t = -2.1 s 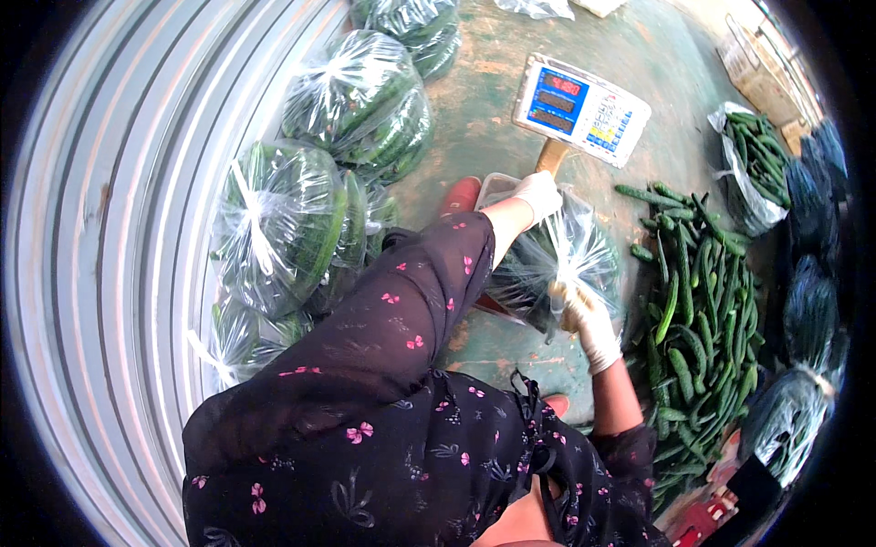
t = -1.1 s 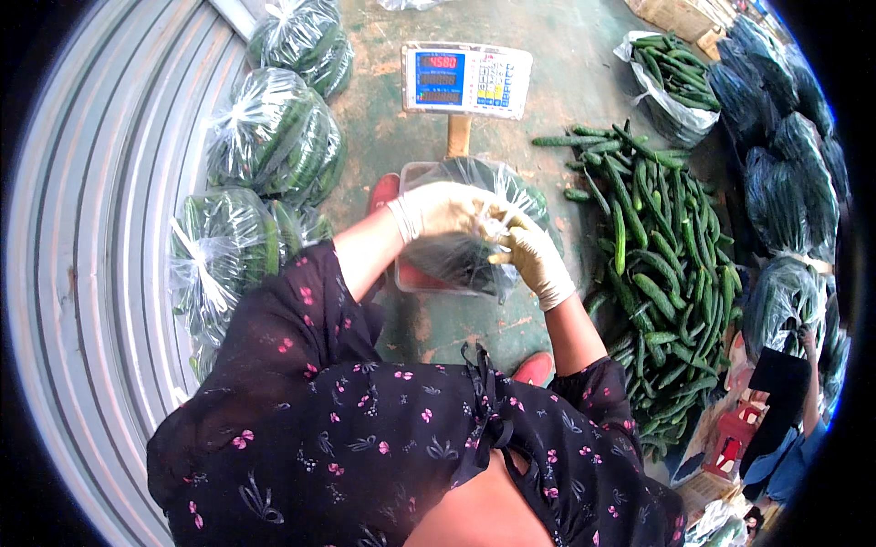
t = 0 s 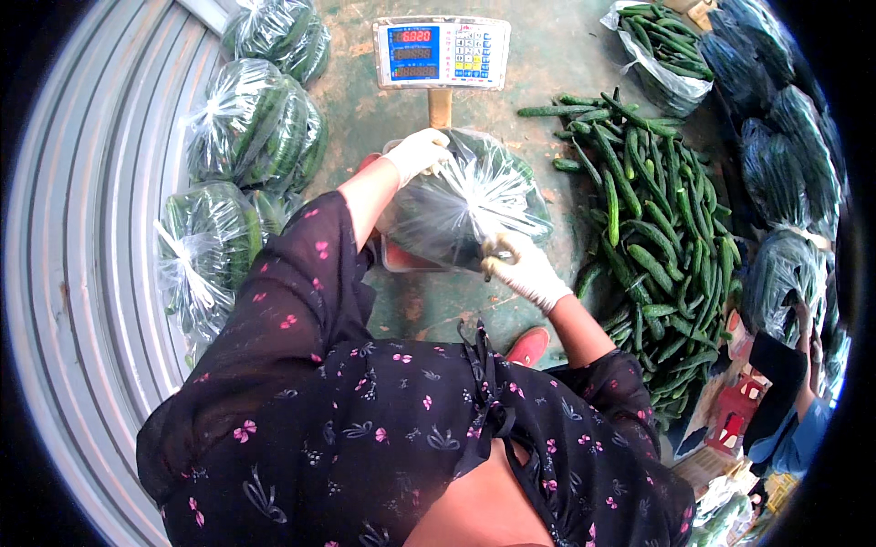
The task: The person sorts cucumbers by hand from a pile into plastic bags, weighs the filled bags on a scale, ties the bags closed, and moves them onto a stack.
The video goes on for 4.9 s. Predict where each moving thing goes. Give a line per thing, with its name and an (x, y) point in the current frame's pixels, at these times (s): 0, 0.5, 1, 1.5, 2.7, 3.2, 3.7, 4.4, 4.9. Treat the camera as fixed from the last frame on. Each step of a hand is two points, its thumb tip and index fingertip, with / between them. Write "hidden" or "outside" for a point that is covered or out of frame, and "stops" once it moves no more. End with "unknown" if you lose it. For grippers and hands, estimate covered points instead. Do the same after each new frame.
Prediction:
tied clear bag of cucumbers: (468, 200) (460, 199) (449, 204) (482, 263) outside (242, 5) (262, 5) (259, 21) (245, 8)
digital platform scale: (439, 116) (439, 116) (439, 116) (439, 116) (439, 116) (439, 116) (440, 131) (502, 157) (507, 154)
left hand: (447, 157)/(449, 144) (447, 242)/(438, 249) (439, 238)/(450, 242) (409, 260)/(450, 282) (260, 14)/outside (246, 32)/(228, 17) (279, 4)/outside (270, 60)/(276, 39) (251, 97)/(264, 94)
right hand: (493, 267)/(495, 253) (476, 214)/(487, 196) (471, 220)/(482, 213) (556, 230)/(551, 223) outside (470, 21)/(477, 5) (442, 111)/(450, 90) (526, 139)/(541, 129) (363, 103)/(367, 103)

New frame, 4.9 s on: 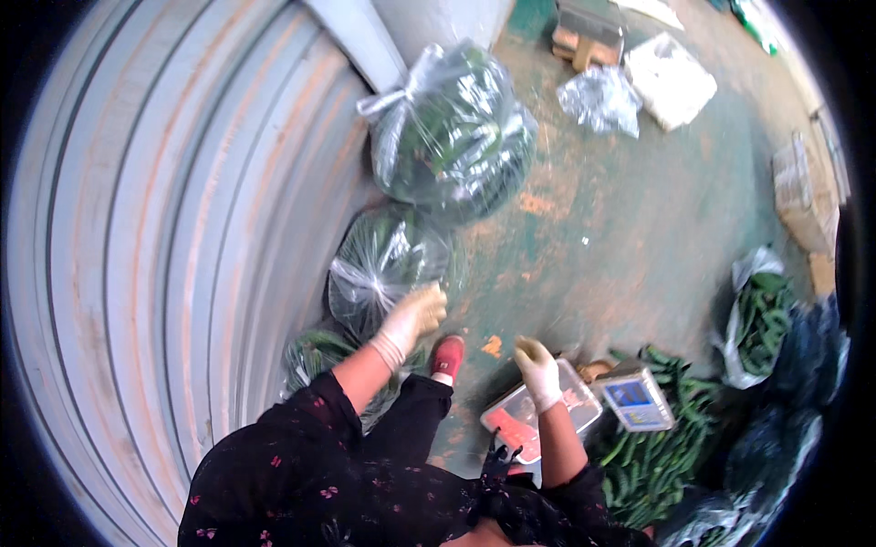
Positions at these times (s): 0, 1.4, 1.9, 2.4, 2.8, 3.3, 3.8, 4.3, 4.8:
tied clear bag of cucumbers: (449, 126) (591, 188) (606, 220) (540, 195) (544, 195) (541, 196) (540, 210) stops
left hand: (427, 295)/(439, 289) (540, 243)/(568, 254) (497, 185)/(506, 171) (484, 186)/(497, 172) (468, 163)/(487, 144) (462, 163)/(479, 140) (458, 164)/(475, 143) stops
right hand: (518, 352)/(521, 342) (629, 175)/(622, 163) (621, 244)/(613, 242) (534, 219)/(532, 217) (558, 220)/(569, 207) (539, 209)/(541, 204) (515, 207)/(519, 198) (562, 213)/(579, 211) (560, 200)/(571, 204)

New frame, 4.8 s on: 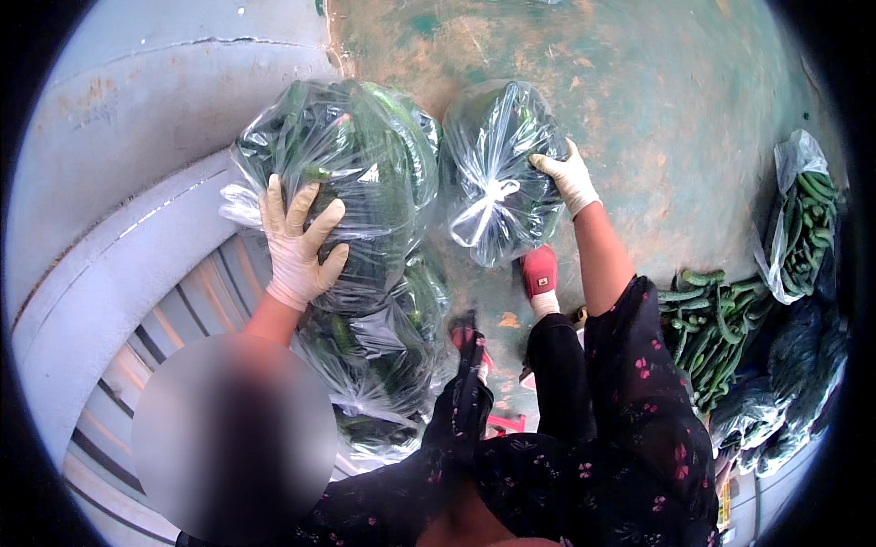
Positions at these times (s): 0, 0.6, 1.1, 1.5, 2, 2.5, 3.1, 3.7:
tied clear bag of cucumbers: (504, 164) (507, 169) (509, 198) stops
left hand: (342, 242)/(340, 204) (329, 223)/(326, 182) (330, 256)/(339, 212) (417, 372)/(423, 345) (489, 415)/(488, 393) (520, 407)/(514, 395) (531, 372)/(523, 362) (583, 394)/(581, 382)
right hand: (529, 160)/(547, 139) (536, 235)/(569, 206) (555, 496)/(559, 493) (532, 514)/(533, 513) (568, 478)/(570, 478) (590, 409)/(589, 405) (593, 362)/(594, 359) (603, 370)/(606, 365)

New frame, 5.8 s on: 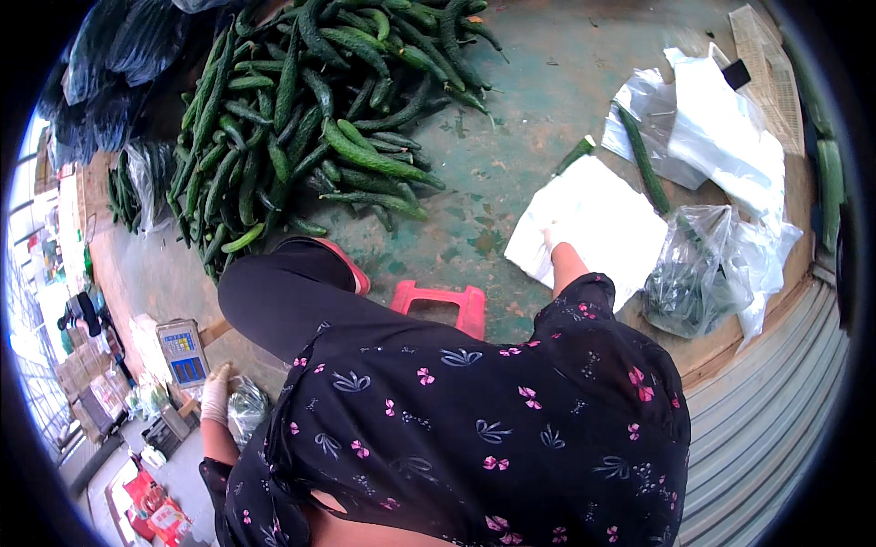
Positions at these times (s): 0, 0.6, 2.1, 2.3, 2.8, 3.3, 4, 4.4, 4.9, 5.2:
stack of flat white plastic bags: (586, 232) (595, 254) (544, 241) (541, 224) (608, 229) (724, 204) (559, 253) (553, 259) (550, 270) (550, 270)
clear plastic bag: hidden hidden (414, 304) (416, 270) (427, 290) (315, 224) (225, 237) (213, 225) (200, 302) (180, 305)
long dark green cucumber: (643, 161) (643, 161) (643, 161) (643, 161) (643, 161) (643, 161) (643, 161) (643, 161) (643, 161) (639, 139)
left hand: (225, 366)/(231, 362) (219, 246)/(235, 224) (362, 297)/(376, 293) (392, 313)/(398, 308) (285, 287)/(299, 285) (172, 267)/(175, 262) (165, 295)/(165, 287) (129, 323)/(132, 308) (129, 304)/(137, 295) (112, 308)/(121, 301)
right hand: (536, 226)/(546, 224) (652, 211)/(645, 204) (463, 249)/(466, 199) (458, 215)/(461, 175) (683, 168)/(675, 163) (755, 200)/(750, 201) (574, 258)/(578, 244) (575, 260)/(581, 248) (597, 195)/(613, 187) (632, 168)/(655, 156)

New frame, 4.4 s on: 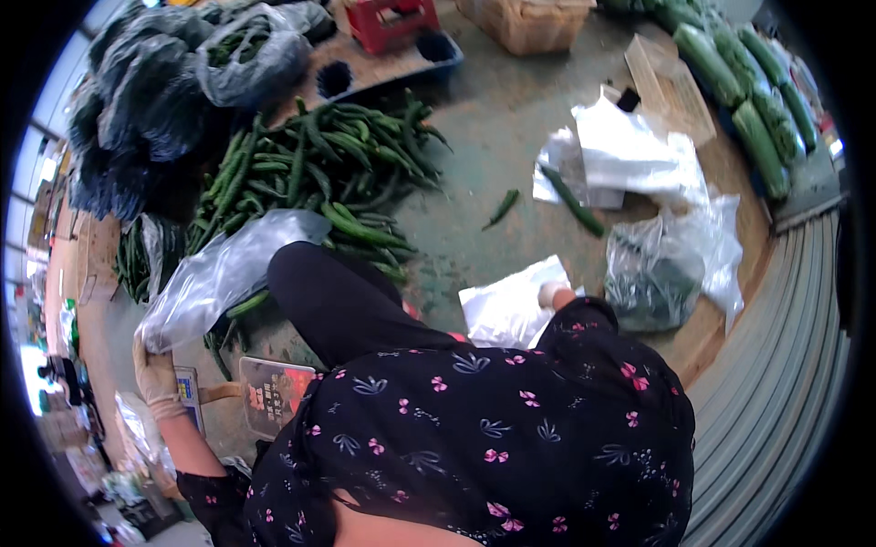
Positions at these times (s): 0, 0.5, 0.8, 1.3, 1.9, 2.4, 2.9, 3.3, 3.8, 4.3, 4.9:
clear plastic bag: (230, 273) (200, 359) (180, 357) (194, 373) (218, 379) (173, 405) (229, 388) (195, 355) (237, 369) (263, 447) (247, 408)
long dark green cucumber: (572, 201) (572, 201) (557, 182) (543, 196) (433, 183) hidden hidden hidden hidden hidden hidden
pair of green cucumbers: hidden hidden hidden hidden hidden hidden hidden hidden hidden (373, 228) (358, 215)
left hand: (136, 340)/(143, 327) (132, 340)/(141, 335) (116, 334)/(124, 334) (122, 372)/(129, 370) (148, 386)/(151, 380) (127, 436)/(130, 425) (177, 447)/(169, 443) (261, 353)/(219, 368) (198, 469)/(199, 459) (194, 489)/(198, 469) (195, 468)/(193, 457)
right hand: (538, 306)/(541, 296) (542, 245)/(555, 236) (565, 215)/(582, 199) (564, 228)/(577, 219) (468, 218)/(475, 206) (210, 312)/(164, 280) (190, 324)/(197, 336) (168, 289)/(170, 308) (220, 243)/(226, 220) (416, 287)/(422, 286) (372, 246)/(373, 202)

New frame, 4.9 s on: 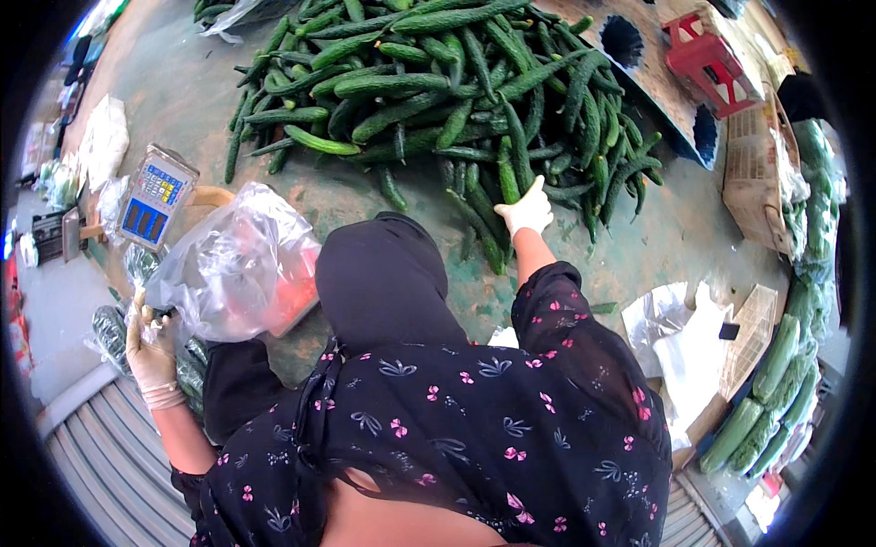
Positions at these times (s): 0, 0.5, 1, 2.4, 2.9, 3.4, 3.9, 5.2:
clear plastic bag: (239, 267) (233, 266) (178, 390) (233, 283) (228, 290) (211, 311) (202, 312) (187, 308)
pair of green cucumbers: (515, 164) (537, 171) (167, 169) (267, 277) stops
thick green cucumber: hidden hidden hidden (440, 144) (414, 157) (243, 195) (242, 279) (262, 268)
left hand: (134, 315)/(137, 291) (140, 335)/(139, 283) (106, 419)/(95, 348) (145, 341)/(149, 304) (148, 333)/(154, 298) (151, 346)/(158, 308) (153, 352)/(168, 307) (135, 348)/(154, 297)
right hand: (501, 209)/(543, 178) (516, 216)/(520, 173) (180, 364)/(108, 256) (429, 137)/(425, 140) (427, 133)/(402, 146) (267, 290)/(249, 256) (265, 239)/(267, 239) (299, 274)/(270, 250)

